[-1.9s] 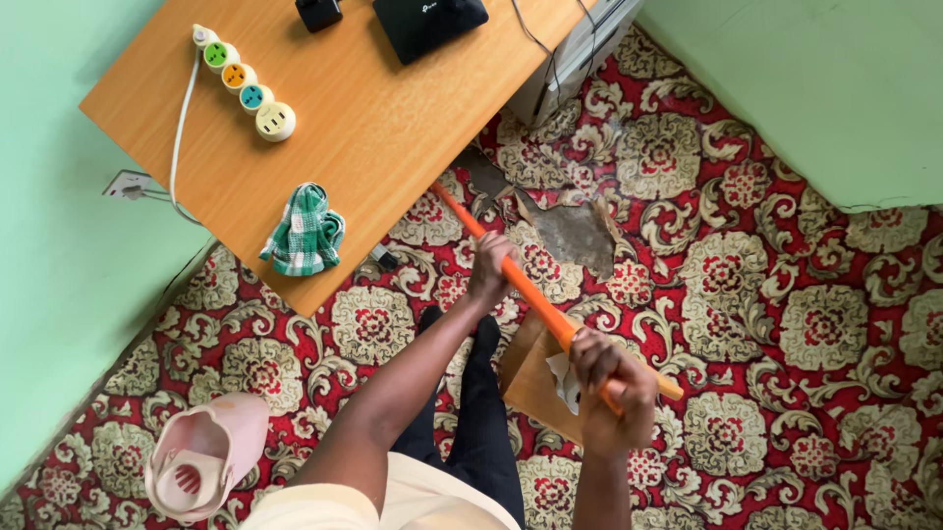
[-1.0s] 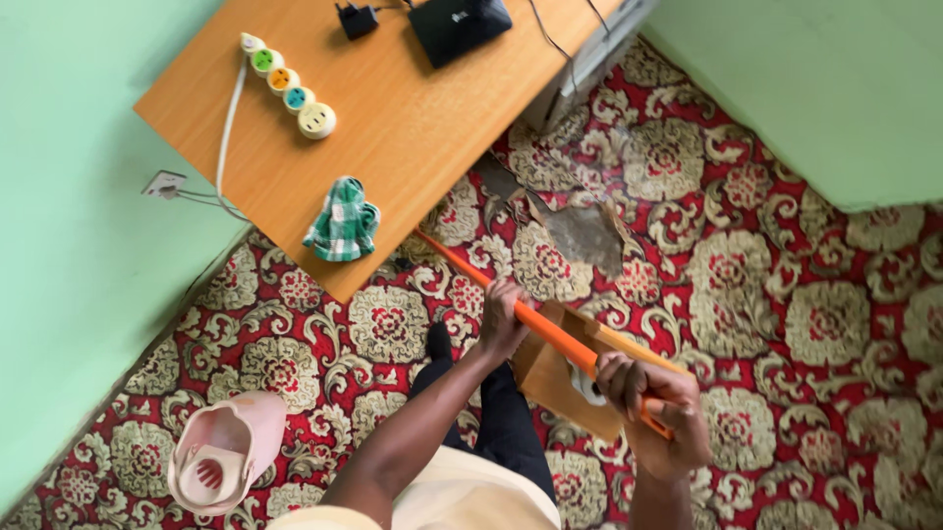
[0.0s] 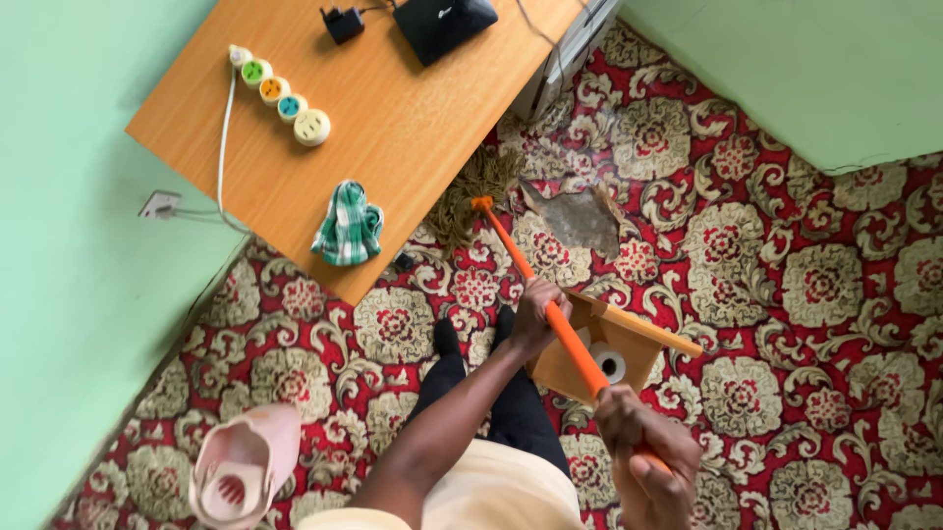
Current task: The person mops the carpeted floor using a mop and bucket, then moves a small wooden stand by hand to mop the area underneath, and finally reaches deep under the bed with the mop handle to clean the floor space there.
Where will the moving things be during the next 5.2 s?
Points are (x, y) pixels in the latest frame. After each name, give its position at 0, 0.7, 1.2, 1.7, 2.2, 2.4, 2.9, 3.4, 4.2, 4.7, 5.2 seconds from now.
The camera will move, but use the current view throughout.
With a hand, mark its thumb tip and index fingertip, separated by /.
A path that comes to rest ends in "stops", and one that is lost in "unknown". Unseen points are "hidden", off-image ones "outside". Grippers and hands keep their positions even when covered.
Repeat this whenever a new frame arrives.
string mop with orange handle: (533, 283) (481, 332) (584, 302) (485, 323) (581, 312) (647, 294) (598, 334) (502, 326) (763, 327) (687, 330) (491, 338)
left hand: (568, 304)/(555, 310) (501, 323)/(491, 330) (627, 342)/(609, 343) (521, 341)/(511, 341) (603, 352)/(588, 354) (652, 330)/(637, 328) (607, 378)/(595, 374) (523, 345)/(510, 351) (736, 385)/(739, 375) (665, 359)/(668, 354) (516, 337)/(511, 340)
right hand: (641, 465)/(633, 460) (594, 480)/(582, 473) (684, 483)/(656, 488) (625, 474)/(611, 483) (662, 521)/(650, 523) (666, 453)/(652, 456) outside (652, 504)/(623, 509) (840, 391)/(804, 416) (873, 469)/(797, 454) (615, 433)/(578, 441)

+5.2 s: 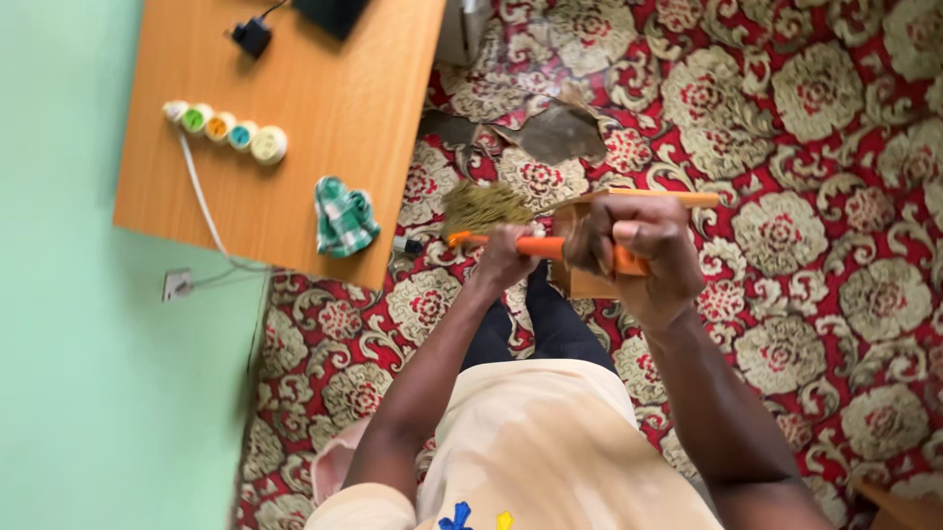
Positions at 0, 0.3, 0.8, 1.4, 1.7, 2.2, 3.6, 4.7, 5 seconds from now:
string mop with orange handle: (508, 240) (474, 298) (592, 304) (447, 416) (414, 432) (307, 441) (282, 347) (254, 355) (296, 421)
left hand: (536, 244)/(533, 249) (520, 280)/(508, 292) (647, 301)/(638, 302) (507, 387)/(499, 394) (488, 391)/(478, 395) (375, 390)/(370, 396) (368, 318)/(365, 326) (336, 297)/(333, 303) (367, 336)/(374, 338)
right hand: (637, 229)/(613, 264) (585, 351)/(596, 363) (806, 436)/(797, 439) outside/(600, 520) outside outside/(409, 525) (377, 448)/(375, 436) (293, 418)/(305, 418) (230, 435)/(267, 440)

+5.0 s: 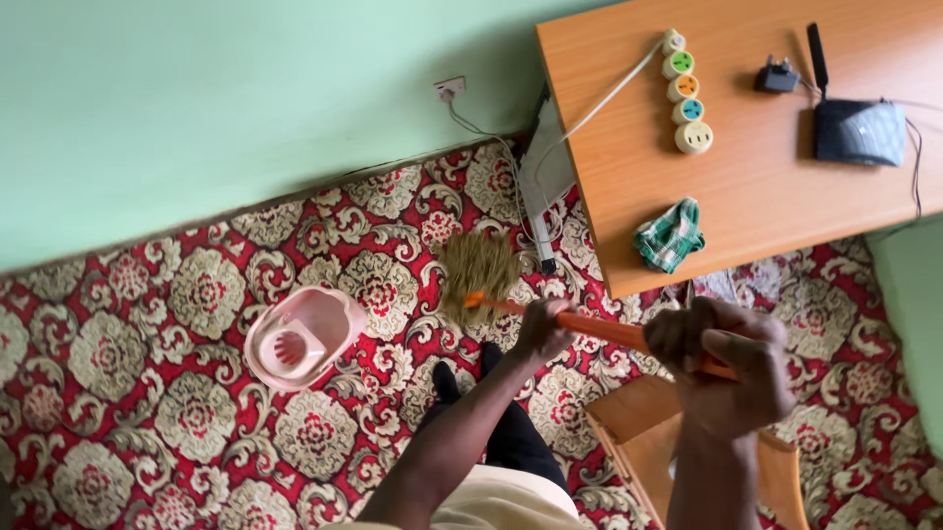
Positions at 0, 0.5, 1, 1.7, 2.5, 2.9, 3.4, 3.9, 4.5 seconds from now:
string mop with orange handle: (528, 311) (439, 217) (362, 327) (302, 233) (213, 230) (212, 286) (174, 221) (219, 195) (5, 243)
left hand: (575, 310)/(575, 318) (504, 237)/(494, 248) (460, 333)/(454, 337) (407, 240)/(405, 250) (331, 231)/(324, 237) (333, 272)/(323, 281) (297, 222)/(291, 225) (343, 221)/(335, 218) (161, 263)/(150, 260)
right hand: (721, 339)/(710, 369) (495, 331)/(500, 345) (420, 387)/(432, 413) (276, 319)/(307, 333) (155, 297)/(186, 317) (198, 259)/(226, 283) (136, 288)/(142, 289) (92, 270)/(111, 272) outside

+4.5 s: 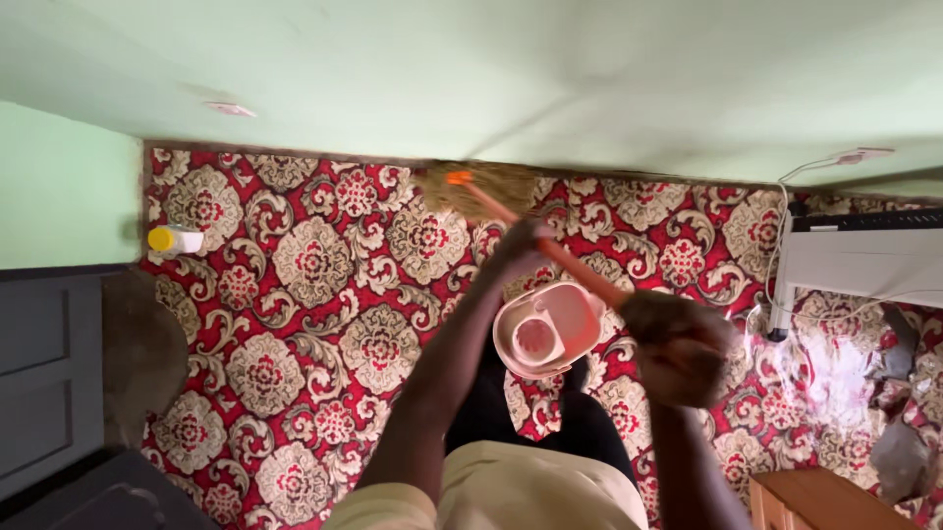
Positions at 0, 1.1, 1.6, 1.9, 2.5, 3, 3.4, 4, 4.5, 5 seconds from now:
string mop with orange handle: (511, 219) (583, 247) (318, 201) (266, 220) (504, 280) (384, 281) (262, 302) (507, 342) (412, 341) (304, 342)
left hand: (553, 254)/(546, 249) (613, 296)/(615, 286) (389, 241)/(386, 236) (345, 249)/(337, 245) (566, 323)/(562, 314) (453, 322)/(451, 315) (329, 317)/(323, 318) (552, 385)/(545, 375) (469, 373)/(468, 364) (375, 361)/(359, 362)
right hand: (682, 345)/(669, 349) (685, 436)/(671, 439) (417, 281)/(416, 283) (344, 319)/(339, 318) (537, 455)/(526, 434) (466, 444)/(457, 427) (314, 426)/(317, 422) outside outside (385, 479)/(373, 464)

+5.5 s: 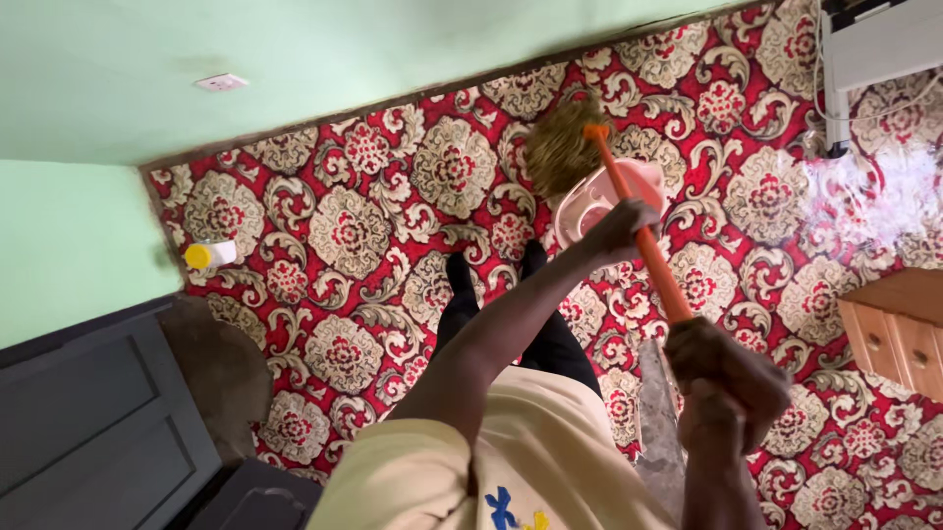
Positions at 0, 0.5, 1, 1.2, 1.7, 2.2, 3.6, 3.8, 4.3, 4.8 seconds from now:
string mop with orange handle: (622, 191) (457, 171) (343, 263) (390, 264) (541, 211) (383, 248) (273, 145) (237, 92) (234, 97) (279, 165)
left hand: (656, 245)/(651, 237) (534, 201)/(527, 197) (426, 263)/(417, 272) (477, 265)/(463, 276) (625, 241)/(613, 241) (493, 240)/(488, 244) (338, 147)/(329, 142) (310, 106)/(282, 96) (249, 89)/(282, 86) (560, 262)/(548, 230)
right hand: (734, 381)/(706, 364) (621, 312)/(608, 312) (496, 327)/(505, 324) (575, 373)/(570, 368) (693, 369)/(693, 364) (537, 265)/(548, 281) (268, 154)/(278, 117) (256, 99)/(262, 72) (260, 107)/(263, 57) (596, 257)/(607, 246)

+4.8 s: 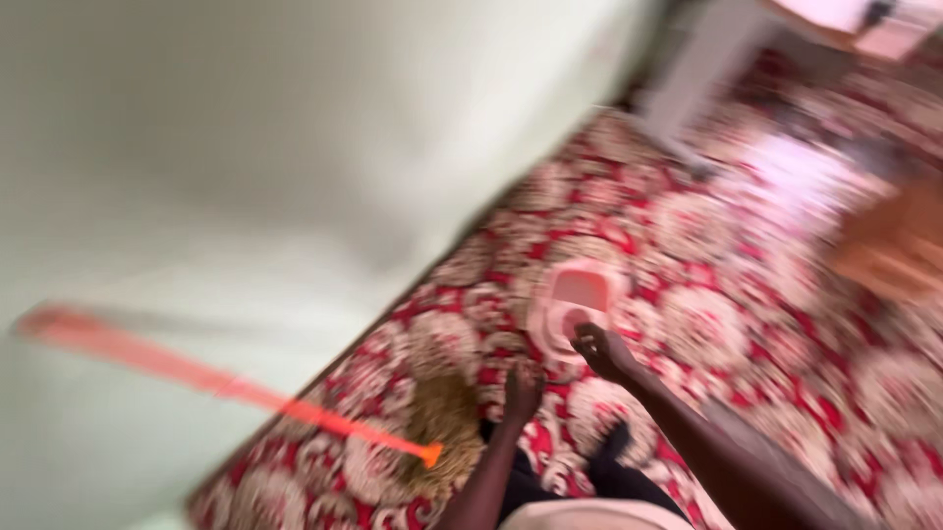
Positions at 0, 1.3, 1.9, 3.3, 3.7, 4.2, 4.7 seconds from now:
small wooden stand: (891, 250) (891, 250) (891, 250) (887, 244) (934, 236) (936, 228) (809, 218)
left hand: (545, 360)/(521, 343) (930, 244)/(919, 235) outside/(939, 174) outside outside outside (916, 136)/(864, 133)
right hand: (571, 341)/(576, 328) outside outside outside outside outside outside

